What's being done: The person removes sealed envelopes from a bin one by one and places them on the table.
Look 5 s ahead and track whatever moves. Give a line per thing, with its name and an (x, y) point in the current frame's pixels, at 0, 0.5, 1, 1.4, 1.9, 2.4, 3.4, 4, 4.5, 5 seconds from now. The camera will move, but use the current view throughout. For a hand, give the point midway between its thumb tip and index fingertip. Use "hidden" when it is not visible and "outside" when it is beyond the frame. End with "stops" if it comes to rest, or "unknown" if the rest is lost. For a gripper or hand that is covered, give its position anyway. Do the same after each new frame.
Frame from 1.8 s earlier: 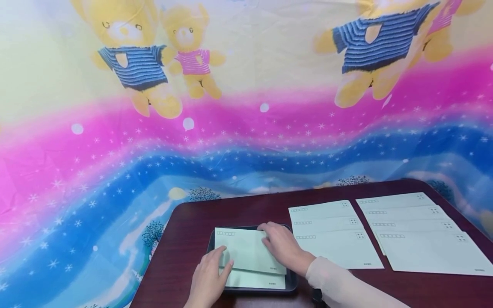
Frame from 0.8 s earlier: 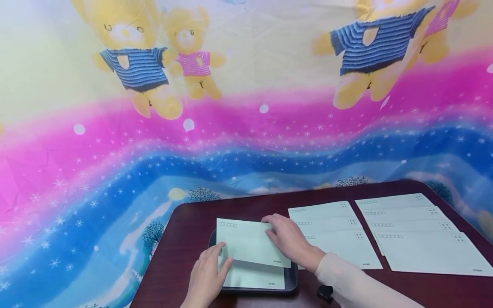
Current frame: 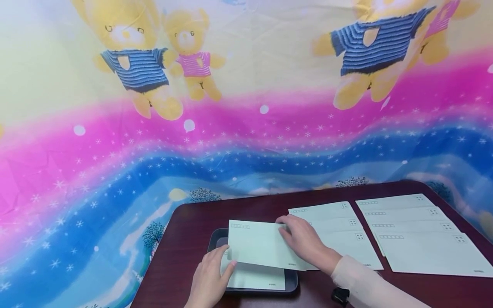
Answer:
pale green envelope: (265, 245) (272, 244) (279, 243) (287, 245) (297, 249) (305, 249) (322, 251) (336, 254) (346, 254) (351, 262)
left hand: (235, 256) (238, 255) (242, 255) (245, 257) (249, 258) (255, 259) (267, 262) (275, 265) (281, 268) (286, 271)
right hand: (279, 228) (286, 226) (293, 224) (300, 226) (309, 229) (318, 229) (336, 231) (349, 233) (359, 233) (361, 240)

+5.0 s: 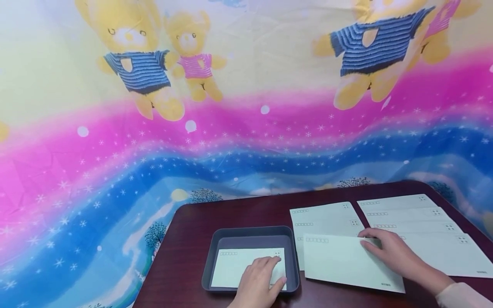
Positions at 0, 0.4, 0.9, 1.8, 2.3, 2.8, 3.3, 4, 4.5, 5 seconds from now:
pale green envelope: (351, 262) (349, 267) (344, 268) stops
left hand: (286, 270) (290, 274) (291, 274) (287, 273) (278, 272) (269, 271) (262, 271) (245, 270) (238, 269) (232, 265)
right hand: (362, 241) (358, 247) (354, 252) (345, 248) (320, 245) (303, 249) (287, 254) (275, 261) (267, 258) (262, 260)

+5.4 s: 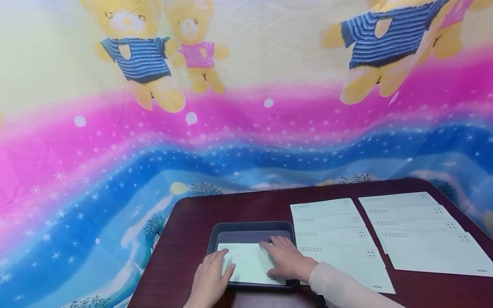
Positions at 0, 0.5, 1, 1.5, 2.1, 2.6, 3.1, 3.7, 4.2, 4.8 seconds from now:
pale green envelope: (250, 263) (252, 262) (251, 258) (253, 250) (260, 243) (267, 240) (278, 239) (293, 242) (306, 244) (328, 248)
left hand: (233, 259) (234, 259) (233, 259) (233, 257) (235, 255) (239, 256) (243, 255) (250, 256) (257, 258) (269, 260)
right hand: (265, 260) (265, 253) (266, 241) (267, 233) (275, 227) (283, 225) (297, 224) (312, 225) (326, 227) (351, 230)

